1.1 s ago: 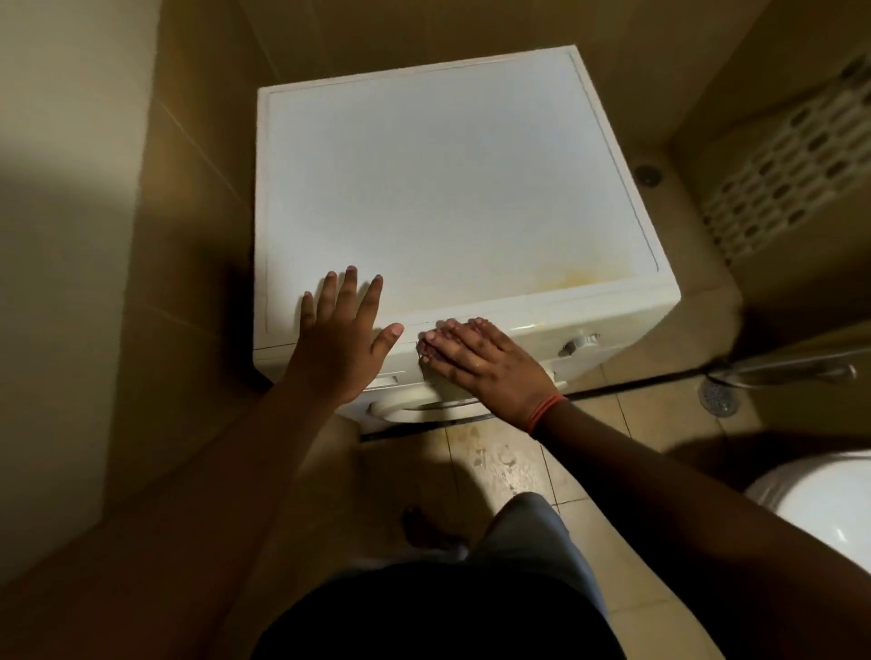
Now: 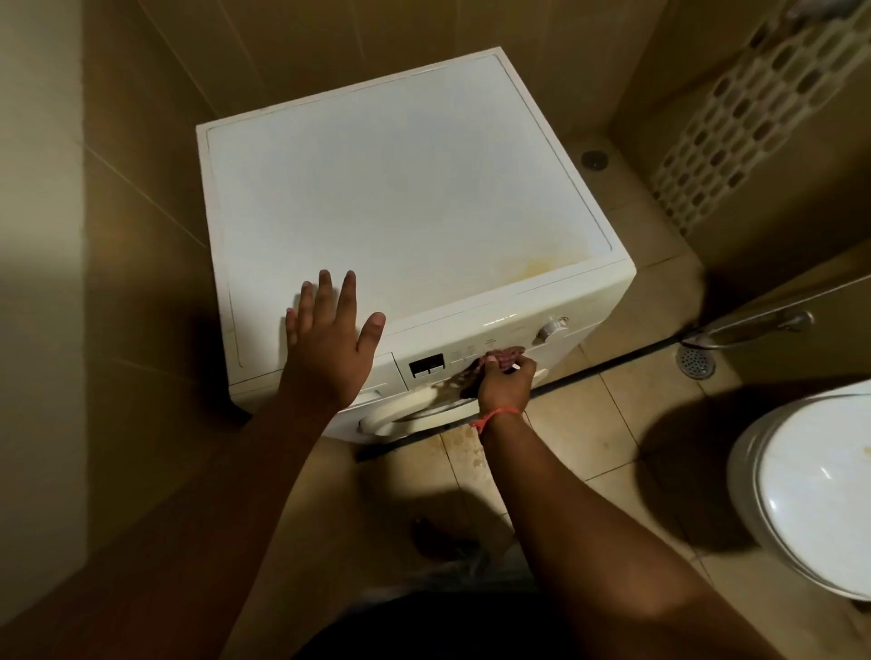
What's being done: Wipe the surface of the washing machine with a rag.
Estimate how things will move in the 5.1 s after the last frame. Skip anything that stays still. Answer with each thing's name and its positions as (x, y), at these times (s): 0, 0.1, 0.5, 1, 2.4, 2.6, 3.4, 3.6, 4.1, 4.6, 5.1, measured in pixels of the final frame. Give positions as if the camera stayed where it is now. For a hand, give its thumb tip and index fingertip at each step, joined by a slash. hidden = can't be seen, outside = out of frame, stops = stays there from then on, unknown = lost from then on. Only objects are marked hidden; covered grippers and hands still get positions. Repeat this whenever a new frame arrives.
red and white checkered rag: (497, 363) (489, 368) (456, 359) (531, 315) (604, 261) (594, 276) (576, 286) (620, 264) (616, 271) (555, 350) (485, 339)
left hand: (373, 314)/(346, 276) (367, 314)/(340, 275) (361, 318)/(334, 277) (380, 318)/(355, 277) (533, 258)/(485, 227) (559, 261)/(508, 229) (503, 285)/(472, 250) (481, 287)/(459, 249) (508, 272)/(479, 237) (499, 272)/(468, 233) (436, 293)/(410, 252)
right hand: (488, 359)/(504, 354) (489, 363)/(498, 358) (460, 353)/(474, 345) (522, 312)/(545, 307) (605, 274)/(606, 250) (601, 296)/(590, 265) (577, 297)/(582, 265) (617, 281)/(627, 252) (616, 287)/(629, 254) (556, 349)/(569, 337) (497, 325)/(515, 325)

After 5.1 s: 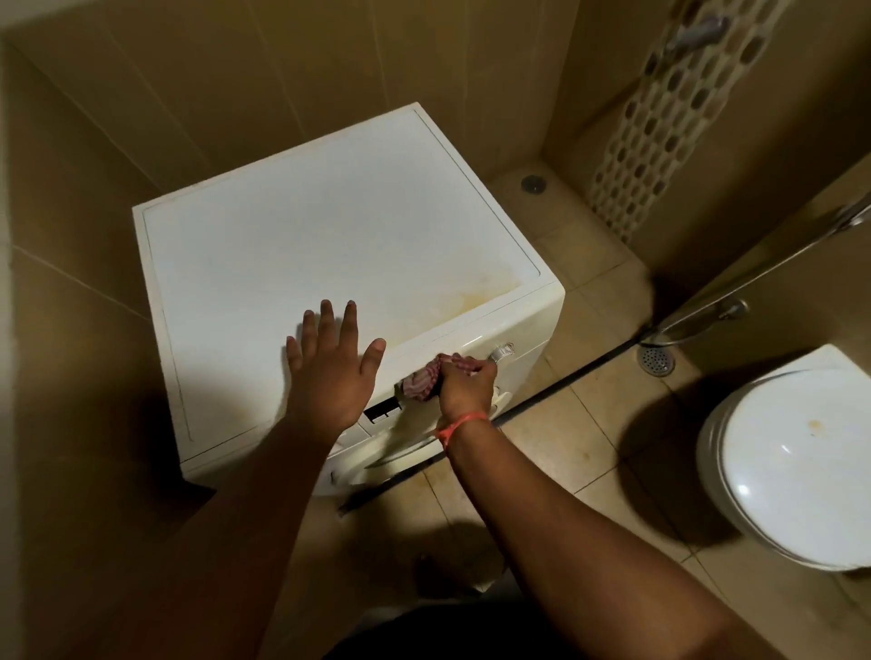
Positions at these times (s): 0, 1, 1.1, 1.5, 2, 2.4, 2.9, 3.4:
red and white checkered rag: (433, 376) (733, 465) (861, 522) outside outside outside hidden hidden
left hand: (375, 341)/(347, 304) (721, 426)/(715, 430) (842, 482)/(843, 488) outside outside outside unknown
right hand: (442, 361)/(460, 358) (758, 464)/(770, 434) outside outside outside outside unknown

